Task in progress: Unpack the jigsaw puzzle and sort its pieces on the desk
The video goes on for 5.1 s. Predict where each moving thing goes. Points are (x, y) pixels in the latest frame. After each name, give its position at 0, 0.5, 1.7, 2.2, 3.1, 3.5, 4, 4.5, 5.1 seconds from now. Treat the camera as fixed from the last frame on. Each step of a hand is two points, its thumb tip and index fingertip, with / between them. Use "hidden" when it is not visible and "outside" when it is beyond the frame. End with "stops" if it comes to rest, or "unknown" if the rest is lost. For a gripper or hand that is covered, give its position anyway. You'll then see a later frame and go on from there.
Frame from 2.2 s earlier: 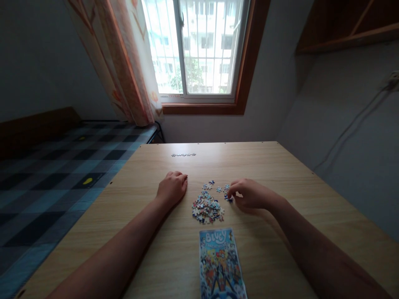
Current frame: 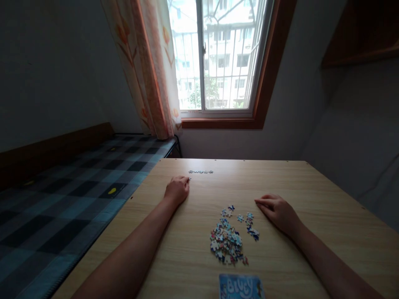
navy and white jigsaw piece: (256, 202) (255, 202) (255, 202) (255, 202) (255, 201) (256, 200) (233, 190) (200, 178) (195, 176)
left hand: (187, 182)/(189, 179) (190, 183)/(191, 176) (196, 186)/(191, 177) (197, 186)/(191, 177) (191, 182)/(184, 175) (186, 181)/(181, 175) stops
right hand: (259, 204)/(254, 203) (258, 205)/(252, 201) (258, 204)/(253, 203) (258, 203)/(253, 203) (261, 203)/(257, 203) (264, 202)/(256, 201) (242, 197)/(234, 191) (204, 179)/(200, 179) (199, 177)/(196, 175)

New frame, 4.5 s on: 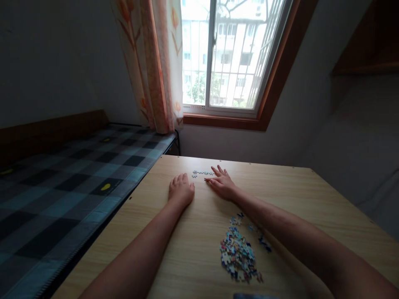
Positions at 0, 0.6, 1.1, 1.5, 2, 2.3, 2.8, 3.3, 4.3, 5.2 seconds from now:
left hand: (191, 183)/(186, 175) (191, 184)/(187, 175) (192, 184)/(189, 175) (196, 183)/(195, 176) (196, 183)/(195, 176) (195, 183)/(194, 176) (195, 182)/(193, 175) (196, 178)/(194, 180) (236, 215)/(239, 215) (242, 219)/(240, 221)
right hand: (209, 180)/(205, 179) (204, 178)/(200, 175) (204, 179)/(200, 177) (203, 179)/(200, 176) (203, 179)/(200, 176) (203, 179)/(200, 176) (203, 179)/(200, 176) (214, 171)/(212, 165) (277, 228)/(267, 222) (276, 249)/(270, 245)

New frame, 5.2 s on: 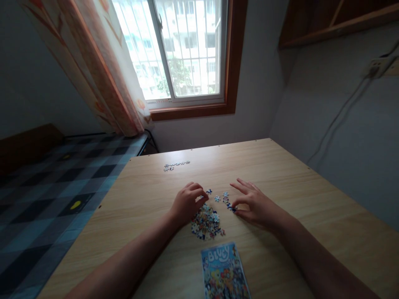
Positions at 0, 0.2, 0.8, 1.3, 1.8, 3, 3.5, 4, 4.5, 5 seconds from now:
pale blue jigsaw piece: hidden hidden hidden hidden hidden hidden (203, 204) (200, 203) (183, 187) (182, 187)
dark blue jigsaw piece: (234, 209) (236, 208) (235, 206) (242, 205) (241, 205) hidden hidden hidden hidden hidden
left hand: (208, 197)/(207, 199) (208, 199)/(209, 201) (200, 191)/(190, 200) (200, 190)/(189, 199) (200, 200)/(187, 202) (201, 205)/(208, 204) (202, 205)/(206, 205) (200, 204)/(201, 205) (183, 185)/(185, 185) (174, 197)/(177, 197)
right hand: (237, 212)/(233, 210) (238, 211)/(235, 210) (236, 211)/(235, 206) (243, 208)/(238, 204) (236, 210)/(231, 203) (223, 208)/(216, 206) (223, 206)/(216, 206) (223, 206)/(216, 206) (228, 201)/(220, 202) (234, 196)/(226, 196)

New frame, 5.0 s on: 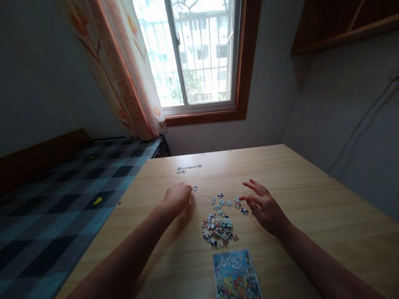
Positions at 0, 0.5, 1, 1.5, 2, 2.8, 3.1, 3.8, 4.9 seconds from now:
pale blue jigsaw piece: (195, 189) (193, 181) (191, 176) (189, 172) stops
pale multicolored jigsaw piece: hidden hidden hidden hidden hidden hidden hidden (237, 199) (237, 191)
left hand: (187, 198)/(189, 198) (191, 190)/(193, 191) (189, 184)/(192, 178) (186, 179)/(189, 174) (186, 178)/(189, 174) (201, 176)/(198, 179) (209, 181)/(202, 188) (209, 181)/(203, 189) (193, 178)/(190, 174)
right hand: (248, 200)/(239, 200) (246, 201)/(241, 205) (246, 203)/(241, 207) (247, 202)/(242, 204) (250, 202)/(244, 204) (239, 217)/(232, 213) (233, 226)/(224, 216) (242, 204)/(235, 200) (239, 189)/(239, 191)

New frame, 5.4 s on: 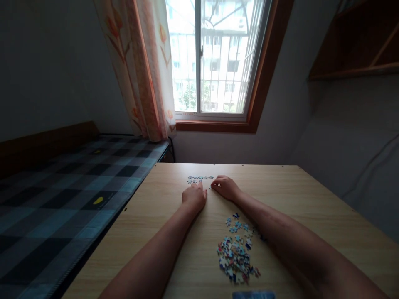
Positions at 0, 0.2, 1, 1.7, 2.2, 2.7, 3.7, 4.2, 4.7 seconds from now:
left hand: (205, 189)/(201, 184) (205, 190)/(201, 185) (204, 190)/(200, 185) (205, 190)/(201, 187) (206, 190)/(204, 186) (212, 192)/(209, 196) stops
right hand: (213, 186)/(212, 188) (209, 182)/(208, 184) (208, 183)/(206, 184) (208, 183)/(206, 183) (211, 180)/(208, 179) (245, 209)/(241, 210) (250, 244)/(245, 238) (253, 239)/(250, 237) (246, 237)/(240, 238)

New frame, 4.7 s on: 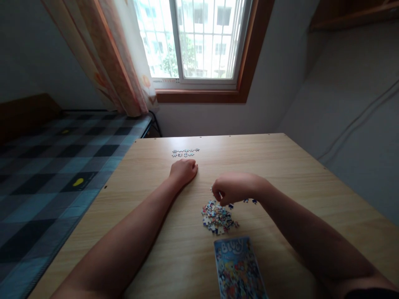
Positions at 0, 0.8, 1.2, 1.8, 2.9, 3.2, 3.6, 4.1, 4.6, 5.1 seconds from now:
purple-blue jigsaw piece: hidden hidden hidden hidden (212, 172) (206, 169) (197, 155) stops
right hand: (225, 201)/(221, 202) (218, 207)/(212, 210) (217, 215)/(213, 216) (212, 222)/(204, 221) (215, 171)/(211, 172) (209, 169)/(205, 170) (202, 158)/(197, 156) (201, 157)/(197, 155) (201, 157)/(196, 155) (209, 148)/(206, 144)

